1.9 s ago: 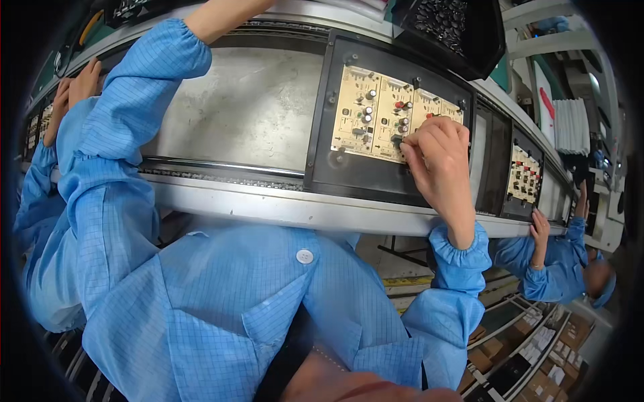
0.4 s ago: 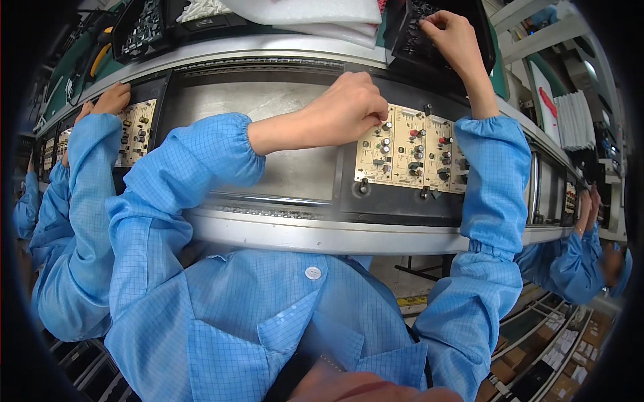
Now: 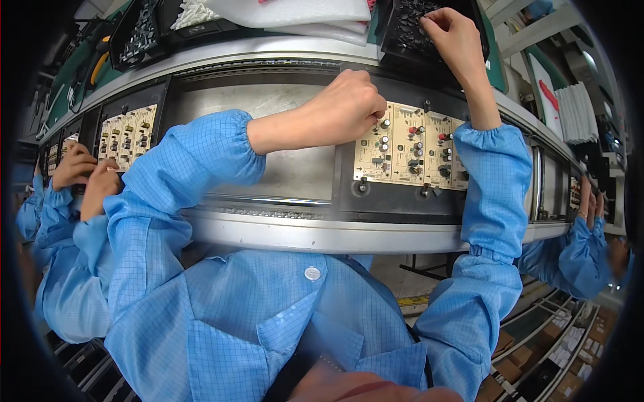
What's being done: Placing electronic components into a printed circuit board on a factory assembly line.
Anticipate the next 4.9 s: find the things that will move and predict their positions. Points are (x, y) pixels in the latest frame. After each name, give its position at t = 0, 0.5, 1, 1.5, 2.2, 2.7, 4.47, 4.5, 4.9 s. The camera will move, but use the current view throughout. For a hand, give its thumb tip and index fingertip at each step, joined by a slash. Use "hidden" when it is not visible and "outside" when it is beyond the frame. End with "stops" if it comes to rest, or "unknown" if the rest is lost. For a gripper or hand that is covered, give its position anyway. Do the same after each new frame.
small black electronic component: (423, 22) (411, 105) (388, 162) (375, 160) stops
left hand: (370, 119)/(375, 116) (368, 131)/(373, 125) outside (262, 4)/outside outside (218, 65)/(223, 55) (158, 170)/(156, 166) (158, 170)/(156, 166) (158, 177)/(157, 173)
right hand: (425, 21)/(433, 23) (429, 117)/(419, 98) (401, 171)/(398, 159) (391, 169)/(387, 160) (391, 168)/(386, 159) (455, 169)/(458, 154) (510, 31)/(512, 31) (515, 43)/(516, 43) (469, 57)/(473, 46)

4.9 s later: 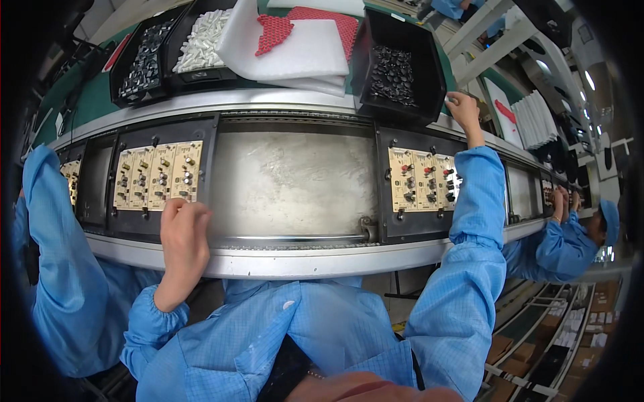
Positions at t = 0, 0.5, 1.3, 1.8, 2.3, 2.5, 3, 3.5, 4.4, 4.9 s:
black carrier pallet with beige circuit boards: (158, 176) (169, 174) (185, 180) stops
small black electronic component: hidden hidden hidden hidden hidden hidden (327, 42) (304, 107) (261, 143) (255, 143)
left hand: (201, 217)/(202, 212) (207, 229)/(209, 221) (163, 135)/(162, 134) (159, 133)/(157, 131) (161, 150)/(160, 146) (200, 165)/(197, 162) (223, 158)/(220, 153) (223, 159)/(220, 154) (226, 157)/(223, 160) (225, 160)/(222, 154)
right hand: (449, 101)/(451, 92) (435, 94)/(446, 83) (193, 141)/(191, 131) (198, 141)/(195, 135) (271, 35)/(274, 25) (344, 56)/(352, 45) (318, 42)/(326, 38) (296, 113)/(301, 106) (257, 151)/(258, 144) (249, 153)/(250, 144)

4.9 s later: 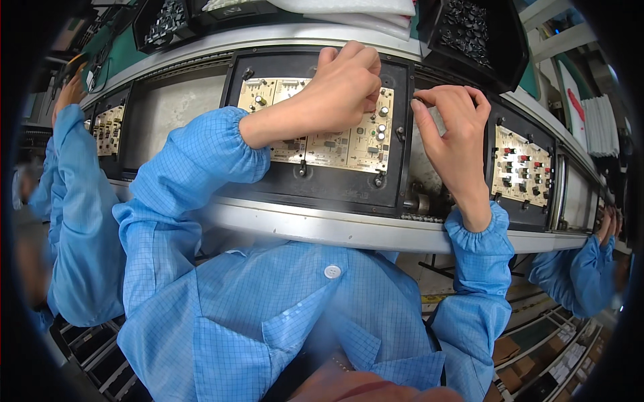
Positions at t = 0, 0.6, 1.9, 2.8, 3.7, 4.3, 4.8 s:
small black electronic component: (414, 97) (410, 96) (365, 129) (338, 148) stops
small black electronic component: hidden hidden hidden hidden hidden (464, 19) (446, 57)
left hand: (369, 108)/(367, 101) (371, 106)/(375, 98) outside (315, 94)/(310, 90) (326, 106)/(321, 101) (325, 110)/(326, 106) (300, 60)/(305, 53)
right hand: (419, 107)/(421, 98) (415, 103)/(419, 97) (389, 136)/(387, 125) (373, 155)/(375, 149) (446, 26)/(452, 23) (461, 16)/(467, 15) (440, 59)/(445, 53)

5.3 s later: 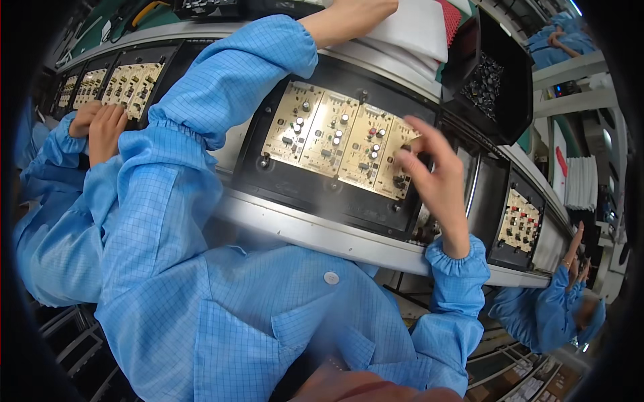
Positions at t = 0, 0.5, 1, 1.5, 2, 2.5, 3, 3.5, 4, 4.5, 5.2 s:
small black electronic component: (404, 149) (383, 172) (371, 168) (383, 173) stops
small black electronic component: hidden hidden hidden hidden hidden hidden (477, 74) (475, 72) (403, 118) (388, 120) (407, 164)
left hand: (379, 7)/(377, 2) (384, 45)/(391, 39) (328, 97)/(331, 89) (333, 110)/(337, 104) (357, 120)/(356, 115) (359, 118)/(356, 115) (350, 117)/(356, 117) (354, 118)/(361, 120) (329, 16)/(335, 9) (336, 5)/outside (348, 98)/(347, 89)
right hand: (403, 154)/(405, 139) (395, 177)/(392, 165) (384, 176)/(383, 172) (432, 131)/(433, 113) (458, 72)/(464, 68) (475, 71)/(480, 72) (477, 75)/(481, 74) (477, 74)/(480, 66) (407, 128)/(411, 117) (390, 131)/(393, 122) (412, 171)/(415, 167)

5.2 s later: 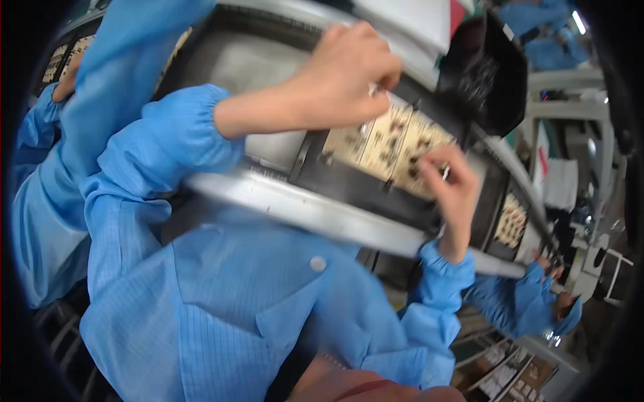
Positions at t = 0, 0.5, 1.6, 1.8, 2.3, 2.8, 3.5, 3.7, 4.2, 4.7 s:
small black electronic component: (418, 161) (391, 163) (387, 156) (385, 157) (386, 157) (393, 158) stops
small black electronic component: hidden hidden hidden hidden hidden hidden hidden (455, 48) (405, 114) (360, 149)
left hand: (376, 95)/(377, 87) (349, 112)/(352, 104) (341, 109)/(340, 106) (336, 109)/(338, 105) (332, 99)/(334, 91) (360, 107)/(358, 102) (361, 109)/(361, 107) (360, 109)/(361, 106) (333, 96)/(356, 83) (311, 122)/(320, 115)
right hand: (421, 167)/(424, 164) (395, 173)/(401, 171) (397, 166)/(403, 169) (397, 166)/(404, 168) (398, 170)/(405, 165) (436, 61)/(442, 60) (456, 49)/(460, 48) (456, 49)/(460, 50) (410, 124)/(410, 111) (368, 158)/(372, 152)

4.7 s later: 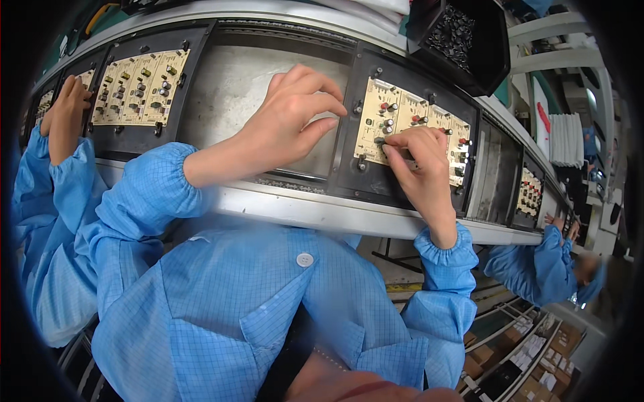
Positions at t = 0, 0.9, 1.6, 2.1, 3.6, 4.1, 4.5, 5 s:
black carrier pallet with beige circuit boards: (420, 136) (434, 141) (488, 163) (488, 163) hidden hidden hidden hidden
small white plastic connector: hidden hidden hidden hidden (209, 28) (178, 36) (173, 44) hidden
left hand: (330, 123)/(339, 115) (349, 157)/(353, 137) (372, 171)/(388, 146) (350, 141)/(355, 132) (351, 169)/(351, 164) (383, 174)/(387, 167) (392, 179)/(406, 156) (386, 177)/(401, 164)
right hand: (390, 150)/(394, 145) (472, 68)/(474, 61) (408, 14)/(410, 2) (485, 85)/(491, 76) (215, 29)/(214, 22) (178, 34)/(183, 27) (169, 44)/(175, 37) (173, 47)/(178, 43)

